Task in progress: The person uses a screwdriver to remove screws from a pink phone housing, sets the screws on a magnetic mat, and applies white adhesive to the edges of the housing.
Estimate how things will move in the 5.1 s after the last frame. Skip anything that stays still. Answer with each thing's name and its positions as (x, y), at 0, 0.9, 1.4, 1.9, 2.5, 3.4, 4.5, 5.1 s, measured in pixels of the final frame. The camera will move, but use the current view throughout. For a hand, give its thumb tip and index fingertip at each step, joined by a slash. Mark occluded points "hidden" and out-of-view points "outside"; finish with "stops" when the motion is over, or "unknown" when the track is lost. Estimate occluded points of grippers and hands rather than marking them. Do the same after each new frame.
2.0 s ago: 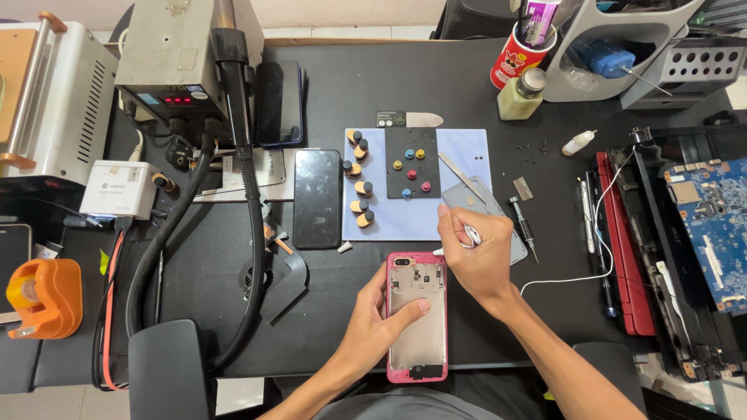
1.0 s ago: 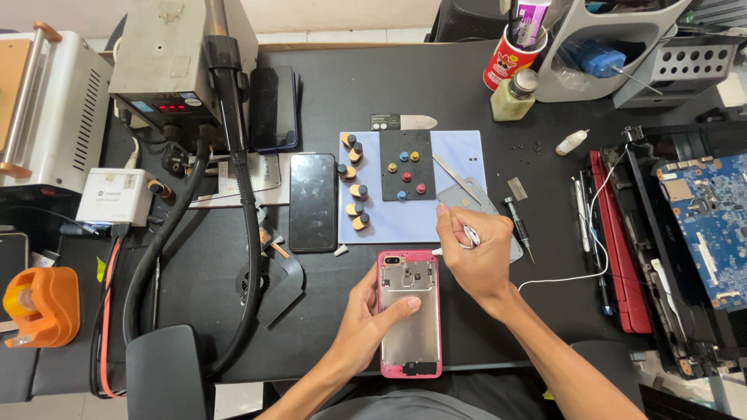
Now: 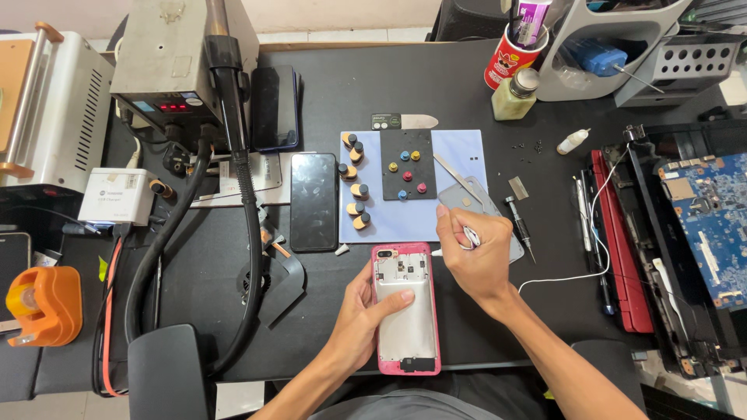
pink phone housing: (406, 309) (403, 304) (399, 300) (395, 298) (392, 293) (387, 286) (384, 282) (382, 278)
white adhesive tube: (460, 241) (453, 246) (450, 251) (446, 254) (443, 259) (440, 262) (439, 267) (438, 268)
left hand: (411, 296)/(407, 261) (405, 290)/(404, 258) (401, 285)/(401, 254) (397, 282)/(397, 251) unknown
right hand: (439, 210)/(468, 243) (433, 214)/(460, 248) (429, 218)/(456, 251) (426, 221)/(453, 255) (422, 226)/(449, 259) (418, 231)/(447, 263) (416, 236)/(444, 268) (414, 238)/(442, 269)

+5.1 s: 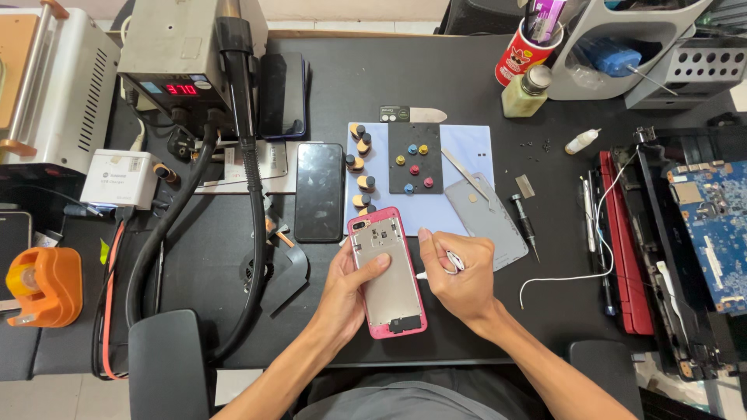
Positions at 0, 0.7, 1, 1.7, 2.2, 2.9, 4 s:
pink phone housing: (388, 273) (384, 271) (383, 269) (379, 264) (378, 262) (374, 259) (371, 256)
left hand: (386, 258)/(383, 233) (384, 256)/(379, 228) (383, 255)/(377, 226) (379, 252)/(374, 222) (377, 248)/(371, 221) (374, 245)/(368, 218) (370, 241)/(363, 217)

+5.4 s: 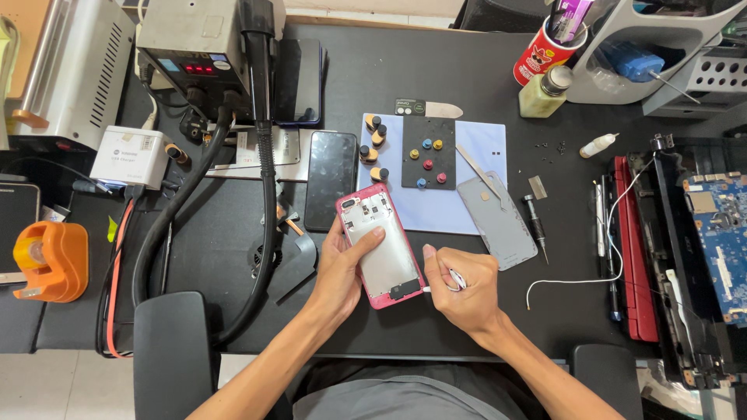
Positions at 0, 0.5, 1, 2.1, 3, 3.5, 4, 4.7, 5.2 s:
white adhesive tube: (448, 282) (447, 282) (444, 284) (442, 283) (438, 284) (436, 286) (433, 285) (429, 285) (424, 289)
right hand: (427, 249)/(451, 281) (425, 251)/(443, 281) (422, 252)/(446, 282) (420, 252)/(443, 281) (416, 253)/(438, 281) (415, 254)/(437, 282) (412, 256)/(433, 281) (407, 258)/(426, 282) (399, 263)/(421, 287)

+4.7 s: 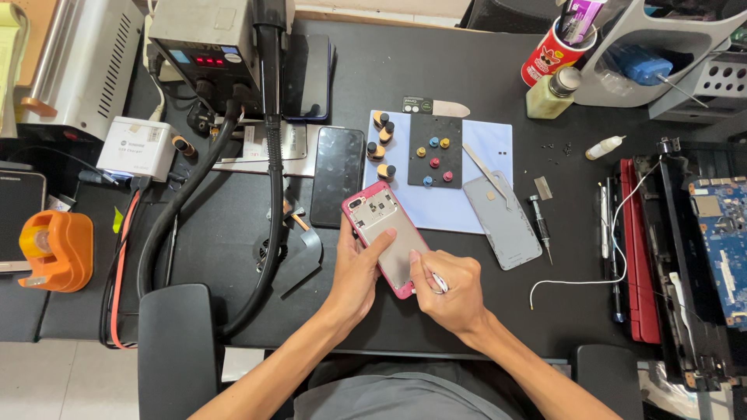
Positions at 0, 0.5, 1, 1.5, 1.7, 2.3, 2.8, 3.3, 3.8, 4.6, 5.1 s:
pink phone housing: (389, 240) (388, 241) (390, 241) (401, 247) (406, 249) (454, 300) (443, 295) (427, 310) (429, 321) stops
white adhesive tube: (434, 285) (429, 289) (428, 289) (463, 257) (518, 215) (597, 204) (562, 217) (521, 239) (489, 247) (481, 247) (482, 250)
left hand: (391, 233)/(373, 202) (392, 233)/(373, 203) (392, 234)/(373, 203) (399, 238)/(384, 204) (404, 241)/(390, 205) (436, 313)/(440, 239) (420, 282)/(421, 275) (424, 275)/(427, 274) (429, 280)/(432, 281) stops
right hand: (412, 257)/(432, 281) (405, 261)/(426, 286) (404, 261)/(423, 285) (447, 227)/(459, 260) (521, 179)/(517, 204) (622, 168)/(610, 206) (582, 169)/(577, 203) (511, 199)/(524, 234) (462, 212)/(499, 251) (458, 212)/(489, 251) (460, 214)/(489, 251)

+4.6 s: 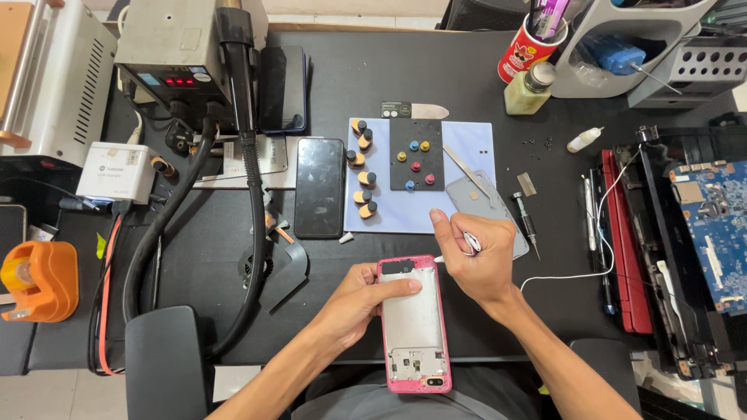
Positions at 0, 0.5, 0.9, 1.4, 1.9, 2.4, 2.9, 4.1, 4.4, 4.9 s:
pink phone housing: (414, 324) (414, 323) (412, 321) (410, 318) (410, 315) (409, 313) (409, 312) (407, 311) (411, 316) (413, 319)
left hand: (414, 285)/(415, 284) (414, 284)/(415, 283) (412, 282)/(415, 279) (410, 278)/(414, 277) (408, 275)/(413, 273) (407, 272)/(412, 270) (405, 270)/(412, 269) (402, 268)/(410, 267) (407, 272)/(415, 271) (411, 277)/(418, 274)
right hand: (435, 213)/(469, 250) (438, 215)/(469, 250) (438, 215)/(469, 252) (438, 215)/(469, 253) (438, 217)/(467, 253) (438, 218)/(466, 254) (436, 216)/(469, 253) (429, 221)/(456, 208) (427, 227)/(455, 209) (445, 223)/(457, 215)

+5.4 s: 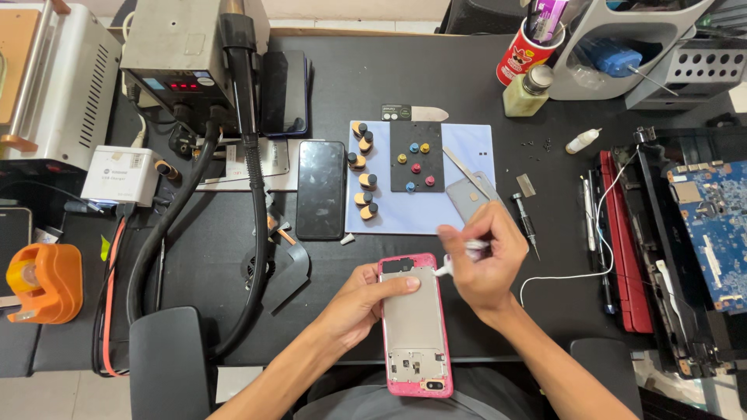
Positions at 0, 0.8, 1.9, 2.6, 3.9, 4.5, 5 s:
pink phone housing: (416, 325) (416, 327) (414, 322) (412, 319) (411, 316) (410, 313) (408, 310)
white adhesive tube: (465, 255) (466, 265) (461, 274) (457, 276) (457, 282) stops
left hand: (413, 282)/(420, 279) (413, 283)/(419, 282) (412, 280)/(418, 279) (409, 277)/(415, 274) (408, 273)/(414, 273) (405, 270)/(413, 269) (402, 268)/(410, 267)
right hand: (446, 224)/(470, 240) (471, 217)/(476, 245) (461, 225)/(470, 257) (456, 231)/(467, 262) (456, 237)/(466, 264) (451, 240)/(464, 263) (447, 243)/(463, 265)

